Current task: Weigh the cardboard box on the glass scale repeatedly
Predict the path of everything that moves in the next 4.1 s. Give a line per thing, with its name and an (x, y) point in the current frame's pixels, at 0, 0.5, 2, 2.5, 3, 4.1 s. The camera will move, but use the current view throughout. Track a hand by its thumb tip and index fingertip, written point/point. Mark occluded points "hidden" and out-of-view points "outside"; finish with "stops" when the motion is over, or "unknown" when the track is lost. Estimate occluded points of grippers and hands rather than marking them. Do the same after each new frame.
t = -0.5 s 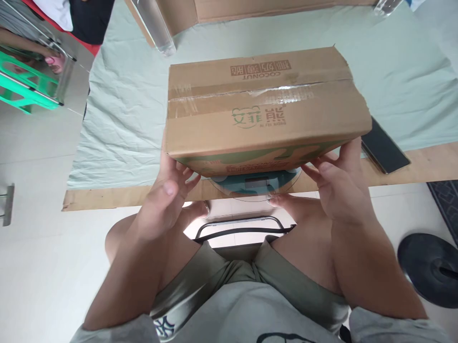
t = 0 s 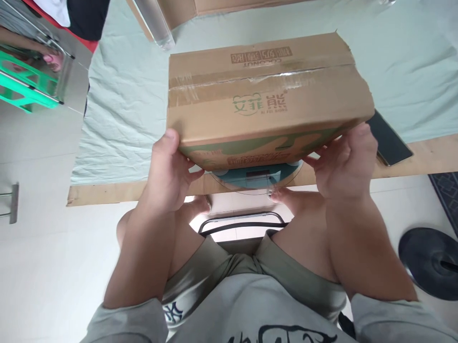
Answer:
brown and green cardboard box: (265, 101) (265, 81) hidden (247, 71) (251, 64) (251, 64)
right hand: (350, 121)/(318, 111) (359, 115)/(318, 99) unknown

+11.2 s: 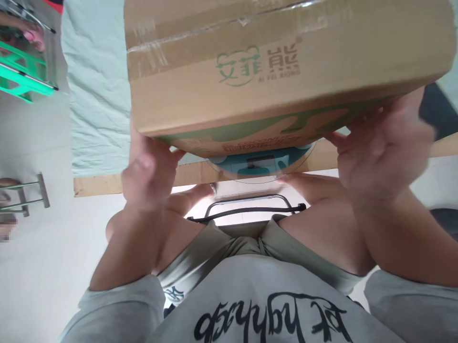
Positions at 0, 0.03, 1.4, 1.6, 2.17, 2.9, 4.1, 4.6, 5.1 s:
brown and green cardboard box: (279, 69) (277, 67) (231, 18) (229, 22) (235, 10) stops
left hand: (142, 173)/(162, 118) (149, 183)/(164, 122) unknown
right hand: (384, 118)/(372, 74) (371, 123)/(364, 81) (307, 1)/outside (307, 2)/outside (334, 6)/outside (366, 80)/(373, 81) (354, 56)/(363, 44) (360, 51)/(380, 31) (323, 35)/outside

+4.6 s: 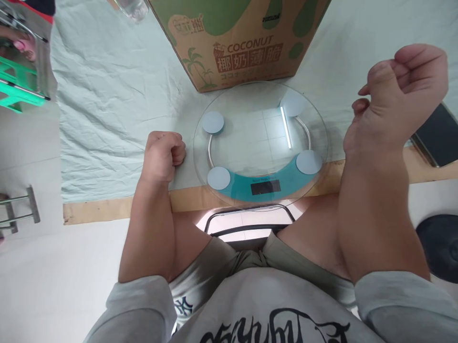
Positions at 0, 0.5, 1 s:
left hand: (190, 141)/(160, 151) (173, 110)/(160, 107) (177, 68)/(166, 3)
right hand: (371, 79)/(393, 62) (330, 61)/(343, 21) (307, 44)/outside

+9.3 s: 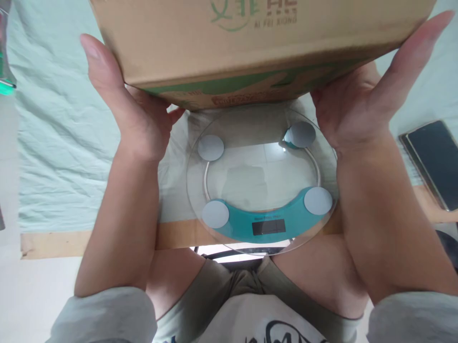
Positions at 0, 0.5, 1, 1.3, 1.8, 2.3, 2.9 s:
brown and green cardboard box: (258, 43) (248, 65) (252, 60) stops
left hand: (95, 1)/(180, 35) (117, 8)/(158, 30) (80, 38)/(115, 64) (141, 144)/(129, 159) (171, 165)/(139, 186) (173, 173)/(154, 187) (181, 170)/(163, 186)

